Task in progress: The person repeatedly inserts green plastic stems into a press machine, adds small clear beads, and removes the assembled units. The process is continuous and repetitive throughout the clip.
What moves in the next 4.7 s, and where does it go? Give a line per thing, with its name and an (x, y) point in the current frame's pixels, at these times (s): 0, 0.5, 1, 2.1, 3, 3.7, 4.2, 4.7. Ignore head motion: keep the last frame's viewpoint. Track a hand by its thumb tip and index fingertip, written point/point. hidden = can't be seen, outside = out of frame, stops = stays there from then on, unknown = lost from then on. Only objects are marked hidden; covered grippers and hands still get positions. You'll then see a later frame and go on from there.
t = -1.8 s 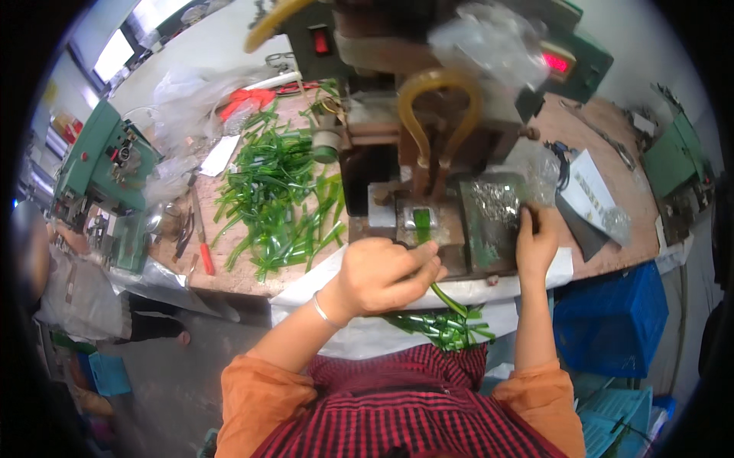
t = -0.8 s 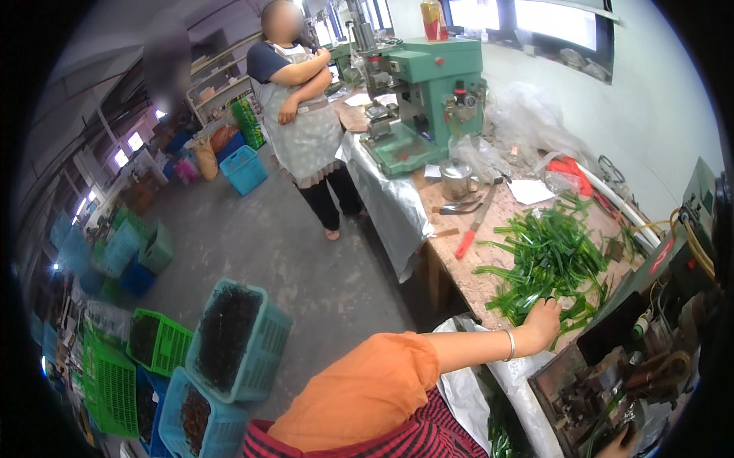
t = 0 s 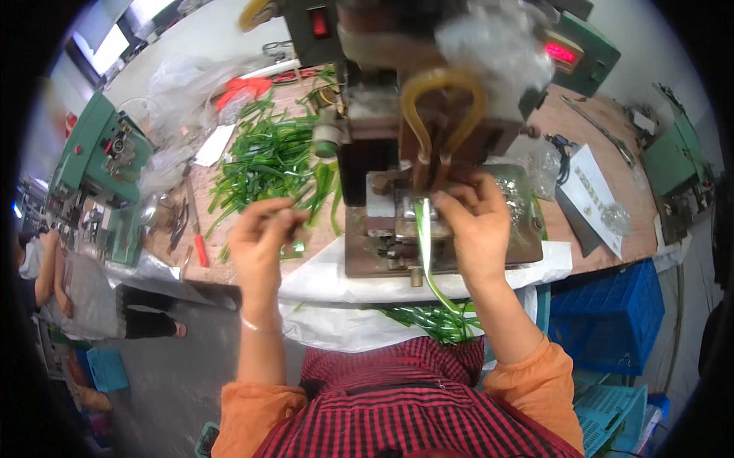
green plastic strip: (287, 208) (343, 215) (318, 147) (399, 279) (425, 270) stops
left hand: (288, 214)/(292, 203) (340, 216)/(334, 209) (330, 150)/(325, 140) (407, 287)/(407, 272) (430, 270)/(433, 258) (264, 184)/(256, 185) (300, 192)/(298, 197) (265, 200)/(266, 191)
right hand: (438, 195)/(450, 177) (420, 196)/(438, 172) (423, 191)/(443, 170) (398, 176)/(402, 160) (513, 206)/(513, 202) (504, 228)/(507, 218) (467, 198)/(473, 179) (429, 195)/(444, 168)

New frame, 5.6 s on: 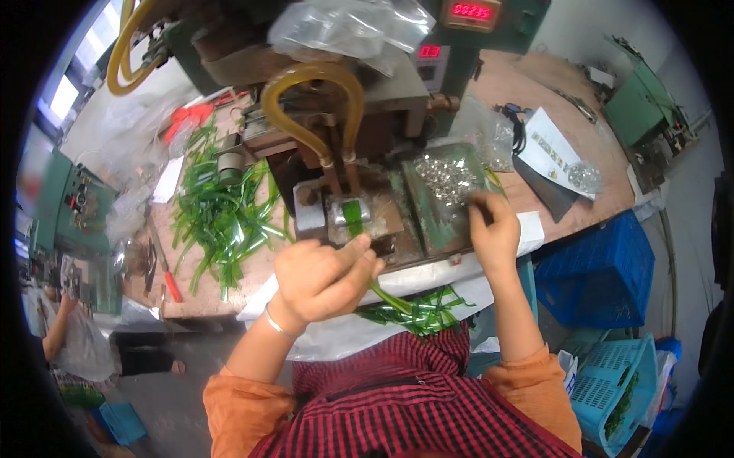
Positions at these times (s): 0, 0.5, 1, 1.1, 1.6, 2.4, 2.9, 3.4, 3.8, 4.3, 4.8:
green plastic strip: hidden hidden hidden hidden (252, 219) (220, 193) (365, 278) (360, 277) (364, 267) stops
left hand: (372, 258)/(371, 256) (205, 276)/(193, 270) (196, 225)/(190, 222) (190, 267)/(186, 269) (242, 214)/(240, 209) (207, 177)/(206, 178) (376, 264)/(368, 261) (373, 275)/(369, 265) (193, 264)/(192, 259) (204, 236)/(203, 226) (229, 210)/(235, 213)
right hand: (473, 210)/(473, 199) (473, 203)/(473, 191) (497, 220)/(496, 212) (519, 237)/(519, 229) (370, 194)/(381, 168) (356, 201)/(372, 164) (410, 197)/(405, 152) (461, 218)/(466, 214) (478, 200)/(479, 187) (476, 197)/(477, 190) (368, 190)/(380, 160)

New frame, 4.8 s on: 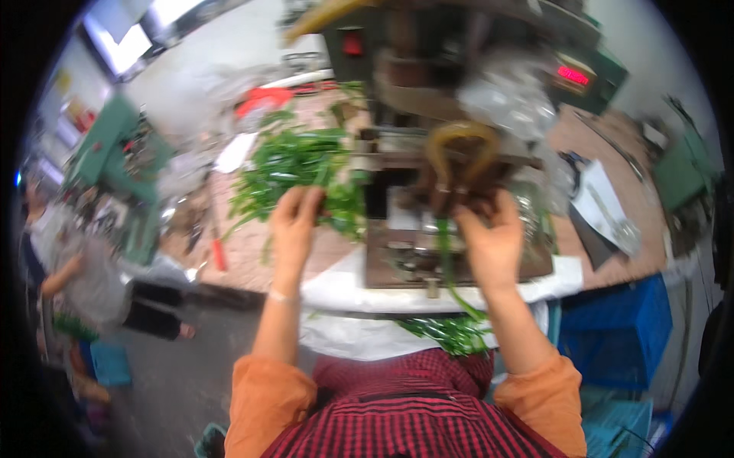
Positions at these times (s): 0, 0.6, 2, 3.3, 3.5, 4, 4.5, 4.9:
green plastic strip: hidden (431, 296) (485, 256) hidden hidden hidden hidden hidden
left hand: (316, 192)/(320, 196) (449, 284)/(449, 272) (236, 214)/(239, 211) (445, 293)/(447, 289) (448, 287)/(449, 284) (438, 324)/(442, 311) (268, 221)/(265, 218) (223, 196)/(212, 183)
right hand: (458, 210)/(473, 186) (504, 243)/(498, 205) (529, 225)/(529, 217) (517, 256)/(514, 240) (555, 235)/(559, 217) (521, 254)/(525, 251) (508, 223)/(509, 213) (550, 270)/(552, 262)

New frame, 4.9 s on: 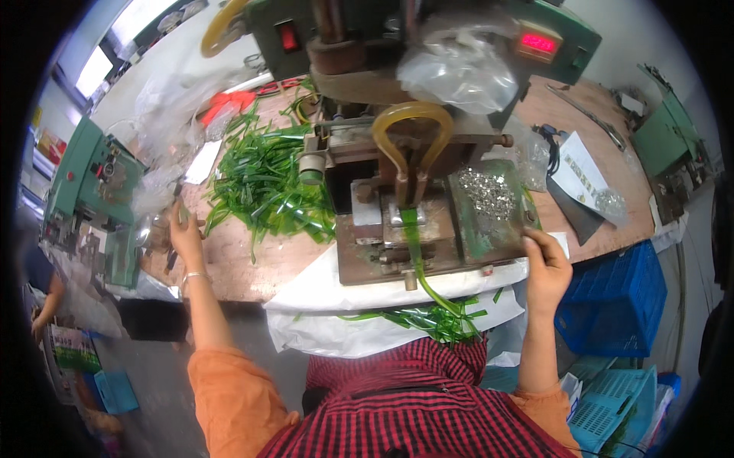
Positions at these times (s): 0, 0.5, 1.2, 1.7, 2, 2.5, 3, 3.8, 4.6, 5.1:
green plastic strip: hidden (213, 202) (419, 273) (416, 269) (416, 269) (416, 269) (416, 269) hidden hidden hidden
green plastic strip: hidden hidden hidden hidden hidden hidden (434, 338) (419, 269) stops
left hand: (192, 214)/(180, 203) (225, 202)/(226, 198) (422, 262)/(425, 253) (276, 292)/(269, 284) (184, 197)/(178, 196) (241, 216)/(235, 224) (419, 342)/(428, 326) (420, 268)/(427, 260) (291, 299)/(289, 287) (272, 193)/(270, 189)
right hand: (527, 243)/(528, 234) (426, 202)/(440, 178) (517, 210)/(525, 191) (504, 235)/(510, 229) (495, 222)/(498, 219) (493, 219)/(501, 216) (475, 199)/(475, 186) (482, 207)/(476, 190) (496, 216)/(498, 208) (510, 225)/(512, 218)

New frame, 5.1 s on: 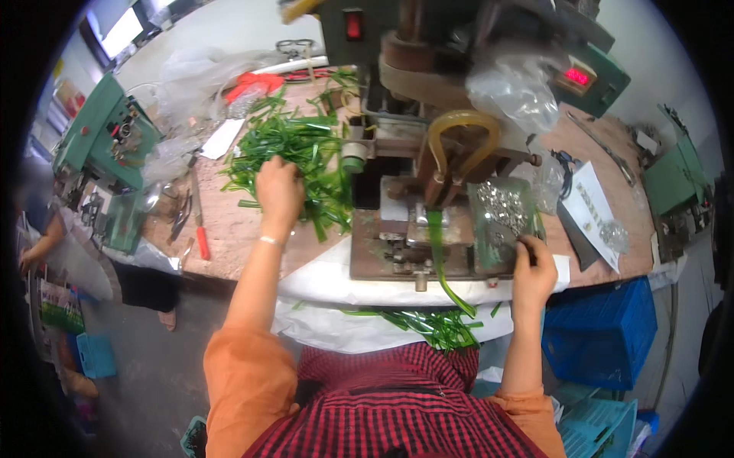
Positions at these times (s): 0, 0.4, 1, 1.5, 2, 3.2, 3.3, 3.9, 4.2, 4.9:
green plastic strip: hidden hidden (352, 261) (307, 209) (296, 172) (313, 155) (313, 156) (413, 274) (421, 276) (462, 249)
left hand: (291, 178)/(290, 174) (256, 183)/(254, 178) (383, 263)/(372, 256) (365, 192)/(368, 193) (351, 164)/(351, 160) (342, 148)/(337, 145) (344, 141)/(338, 135) (441, 270)/(441, 267) (440, 276)/(441, 268) (263, 203)/(265, 200)
right hand: (522, 244)/(525, 237) (485, 228)/(493, 208) (441, 198)/(458, 174) (452, 230)/(469, 181) (514, 238)/(517, 229) (438, 203)/(453, 171) (438, 203)/(454, 169) (539, 223)/(552, 203) (502, 240)/(508, 234) (501, 218)/(503, 209)

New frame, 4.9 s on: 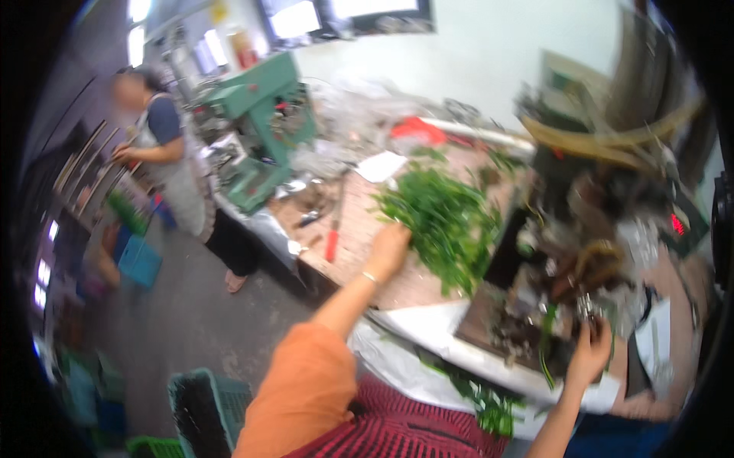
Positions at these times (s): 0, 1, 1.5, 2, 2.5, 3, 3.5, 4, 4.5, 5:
green plastic strip: (545, 343) (523, 343) hidden hidden hidden hidden hidden hidden hidden hidden
green plastic strip: hidden (507, 271) (544, 352) (536, 355) (540, 351) (540, 351) (540, 351) hidden hidden hidden
green plastic strip: hidden hidden hidden hidden hidden hidden (433, 253) (487, 352) (503, 356) (561, 345)
left hand: (397, 241)/(400, 239) (498, 255)/(502, 252) (531, 349)/(542, 342) (528, 356)/(539, 347) (439, 233)/(445, 229) (429, 231)/(423, 228) (458, 255)/(457, 255) (524, 344)/(535, 341) (532, 356)/(538, 346) (455, 305)/(468, 294)
right hand: (585, 327)/(589, 319) (557, 301)/(567, 282) (576, 312)/(589, 281) (581, 354)/(588, 348) (593, 331)/(598, 322) (589, 371)/(594, 363) (557, 301)/(565, 291) (575, 324)/(581, 293) (585, 350)/(592, 343) (596, 340)/(602, 336)

